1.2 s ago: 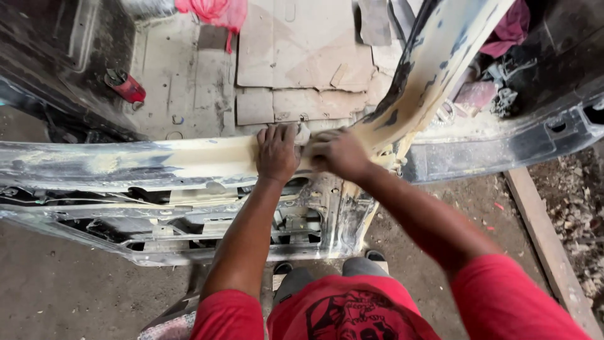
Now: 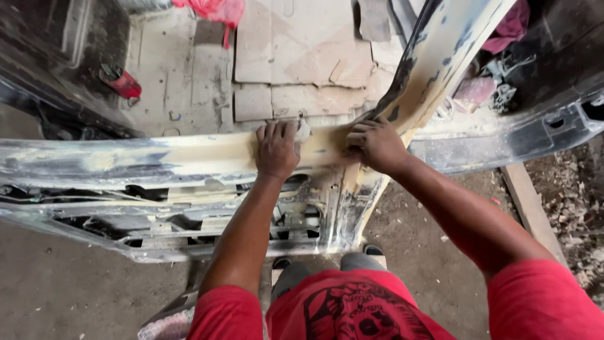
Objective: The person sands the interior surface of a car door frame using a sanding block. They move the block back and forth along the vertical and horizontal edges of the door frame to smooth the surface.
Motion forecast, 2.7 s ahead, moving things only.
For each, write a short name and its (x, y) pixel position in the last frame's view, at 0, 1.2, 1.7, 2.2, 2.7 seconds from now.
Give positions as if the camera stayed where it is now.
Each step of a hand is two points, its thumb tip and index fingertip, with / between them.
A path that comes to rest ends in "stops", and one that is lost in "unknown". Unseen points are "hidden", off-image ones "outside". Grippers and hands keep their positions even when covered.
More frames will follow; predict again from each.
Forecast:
small brown sanding block: (354, 151) (356, 154) (339, 159) (366, 148) (380, 139)
off-white wadded rag: (301, 130) (302, 131) (301, 131) (290, 139) (292, 152)
left hand: (297, 141)/(294, 125) (295, 142)/(295, 126) (295, 141)/(294, 124) (285, 148)/(283, 138) (287, 158)/(288, 153)
right hand: (345, 153)/(347, 149) (352, 157)/(356, 151) (336, 157)/(340, 155) (355, 147)/(362, 142) (375, 136)/(383, 134)

